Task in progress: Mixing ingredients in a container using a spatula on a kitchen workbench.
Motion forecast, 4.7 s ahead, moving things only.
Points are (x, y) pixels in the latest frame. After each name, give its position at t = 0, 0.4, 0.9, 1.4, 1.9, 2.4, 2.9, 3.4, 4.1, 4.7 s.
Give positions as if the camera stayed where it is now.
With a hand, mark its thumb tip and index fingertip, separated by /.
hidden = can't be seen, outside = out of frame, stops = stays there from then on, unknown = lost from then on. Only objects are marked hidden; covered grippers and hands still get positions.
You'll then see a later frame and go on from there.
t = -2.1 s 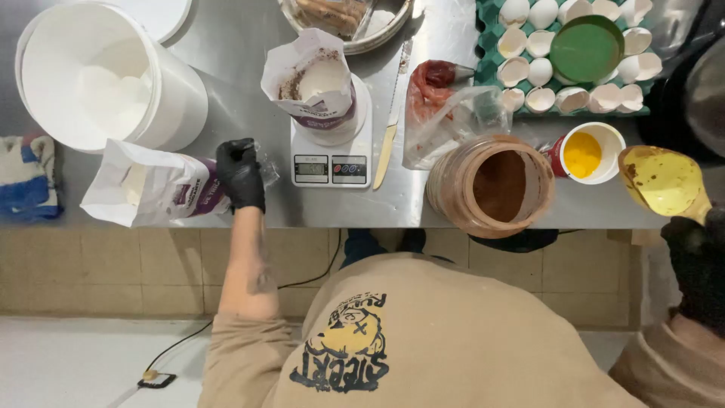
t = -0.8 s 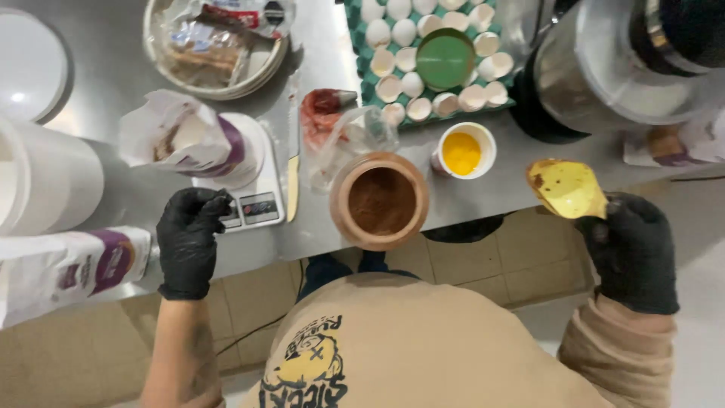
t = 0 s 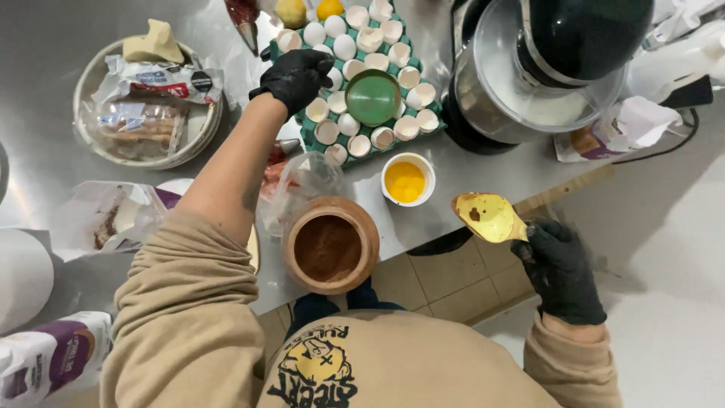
yellow plastic scoop: (494, 219) (397, 223) (310, 273) (307, 268) (307, 268) hidden hidden hidden hidden hidden
green jar lid: (373, 97) (373, 97) (373, 97) (366, 96) (380, 129) (343, 242) (342, 239) (337, 241) (339, 240) (311, 248)
plastic jar of cocoa powder: (331, 245) (331, 245) (331, 245) (323, 251) (322, 254) (341, 253) (345, 248) (339, 248) (337, 252) (291, 265)
left hand: (327, 67)/(330, 64) (248, 198)/(260, 177) (225, 276)/(230, 252) (267, 285)/(252, 259) (268, 281)/(251, 252) (340, 277)/(281, 223) (330, 262)/(293, 220) (325, 243)/(299, 208) (320, 220)/(298, 176) (209, 302)/(199, 273)
right hand: (538, 229)/(527, 225) (445, 224)/(435, 215) (326, 271)/(295, 257) (366, 123)/(366, 115) (399, 153)/(408, 128) (344, 220)/(343, 206) (353, 268)/(350, 206) (355, 265)/(349, 204) (350, 229)/(343, 190) (312, 301)/(257, 229)

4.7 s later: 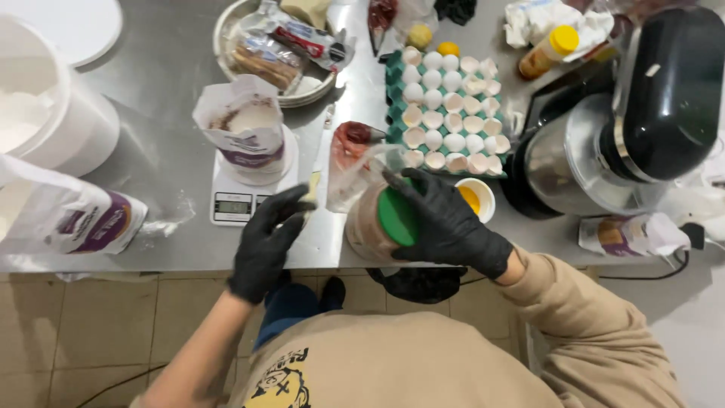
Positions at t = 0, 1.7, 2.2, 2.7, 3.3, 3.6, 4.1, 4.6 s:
plastic jar of cocoa powder: (378, 222) outside stops
small paper bag of flour and cocoa: (244, 127) (244, 127) (244, 127) (244, 127) (244, 135) (252, 135) (260, 188) (345, 246)
long serrated knife with pale handle: (319, 164) (319, 164) (319, 164) (319, 164) (305, 166) (318, 169) (340, 193) (501, 175)
left hand: (301, 223)/(301, 196) (178, 233)/(183, 218) (188, 249)/(191, 235) (206, 320)/(202, 301) (247, 181)/(218, 112) (255, 182)/(239, 133) (274, 221)/(263, 177) (353, 259)/(338, 219)
right hand: (395, 255)/(391, 173) outside unknown

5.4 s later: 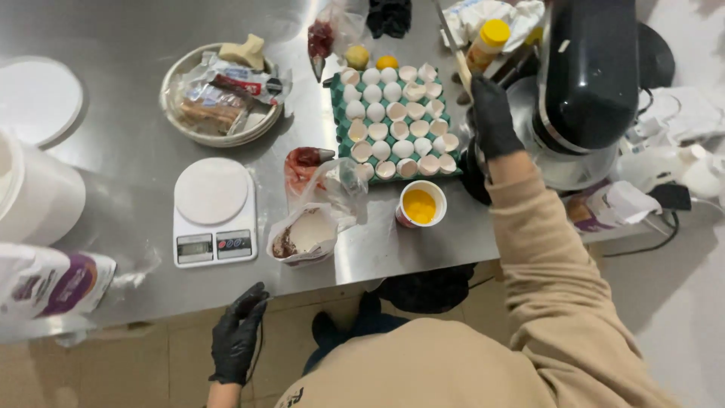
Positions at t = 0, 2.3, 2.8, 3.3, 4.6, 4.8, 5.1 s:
long serrated knife with pale handle: (455, 48) (416, 9) outside (692, 42) (423, 304) (434, 324) (474, 359)
yellow cleaning cloth: hidden outside outside (489, 67) (459, 337) (472, 351) (463, 344)
right hand: (476, 72)/(461, 79) (412, 8)/outside outside outside/(720, 3) (465, 383)/(462, 348) (478, 384)/(474, 352) (495, 386)/(486, 372)

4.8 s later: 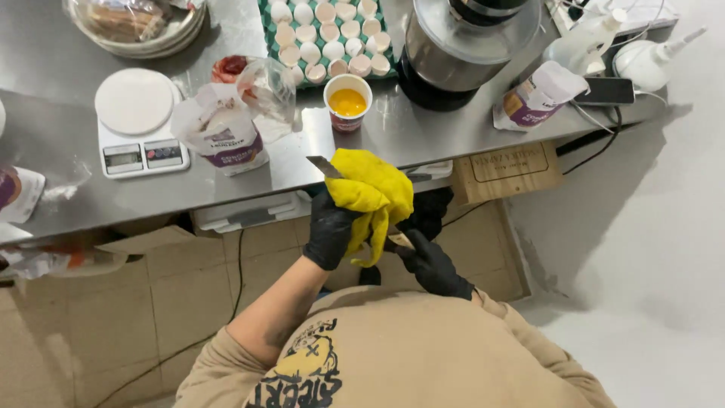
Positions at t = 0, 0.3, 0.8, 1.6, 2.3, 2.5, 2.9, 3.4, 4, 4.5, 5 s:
long serrated knife with pale handle: (357, 198) (397, 229) (395, 213) (392, 209) (384, 212) (389, 213) (382, 208) (415, 188) (419, 199) (598, 181) (626, 186)
yellow cleaning cloth: (372, 195) (363, 193) (360, 176) (349, 157) (329, 160) (337, 162) (330, 147) (270, 120) (367, 137) (297, 105) (286, 87)
left hand: (365, 199)/(364, 188) (359, 194)/(359, 184) (357, 176)/(360, 167) (344, 149)/(344, 138) (320, 147)/(322, 133) (328, 152)/(331, 139) (340, 152)/(340, 142) (295, 131)/(294, 120) (377, 132)/(378, 123) (303, 83)/(303, 68) (293, 58)/(293, 34)
right hand: (400, 250)/(398, 224) (417, 252)/(410, 242) (410, 239)/(406, 224) (410, 234)/(406, 225) (406, 241)/(401, 227) (407, 239)/(403, 228) (405, 239)/(401, 225) (433, 242)/(428, 235) (442, 228)/(439, 223) (531, 218)/(528, 218) (567, 210)/(558, 206)

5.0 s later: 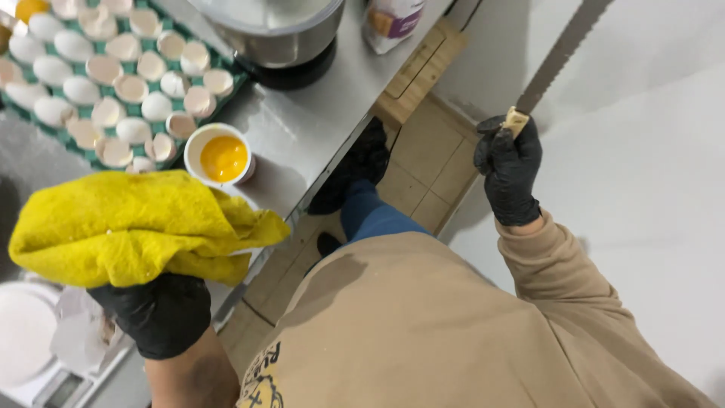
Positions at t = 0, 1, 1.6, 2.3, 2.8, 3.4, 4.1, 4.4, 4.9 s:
small paper bag of flour and cocoa: (86, 329) (86, 329) (86, 329) (86, 329) (86, 329) (86, 329) (104, 303) stops
long serrated knife with pale handle: (549, 70) (370, 112) (348, 119) (364, 67) (277, 85) (18, 150) outside outside (47, 315)
yellow cleaning cloth: (142, 227) (255, 141) (185, 143) outside (35, 165) stops
left hand: (114, 244)/(85, 204) (260, 136)/(245, 116) (149, 126)/(124, 103) outside outside (159, 329)/(70, 333) (163, 308)/(84, 290) (161, 314)/(80, 295) (152, 304)/(87, 292)
right hand: (509, 131)/(496, 126) (397, 127)/(387, 126) (398, 127)/(389, 127) (414, 78)/(397, 99) (351, 102)/(337, 98) (116, 157)/(74, 132) outside outside (46, 317)/(41, 319)

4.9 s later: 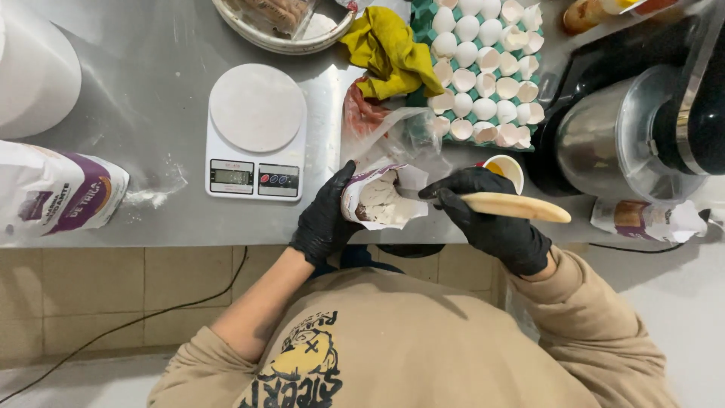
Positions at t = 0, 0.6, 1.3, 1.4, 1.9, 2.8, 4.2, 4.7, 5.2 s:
long serrated knife with pale handle: (442, 199) (440, 196) (480, 202) (457, 196) (479, 195) (469, 207) (487, 218) (445, 180) (487, 217)
left hand: (372, 216)/(352, 163) (372, 223)/(354, 164) (371, 225)/(353, 164) (372, 224)/(354, 165) (374, 220)/(354, 168) (368, 219)/(350, 165) (339, 211)/(359, 163) (391, 233)/(341, 171) (362, 222)/(357, 148)
right hand: (438, 199)/(432, 195) (449, 199)/(445, 191) (487, 191)/(473, 194) (461, 192)/(453, 191) (482, 186)/(468, 187) (477, 195)/(468, 191) (491, 210)/(477, 210) (451, 194)/(440, 188) (483, 231)/(470, 221)

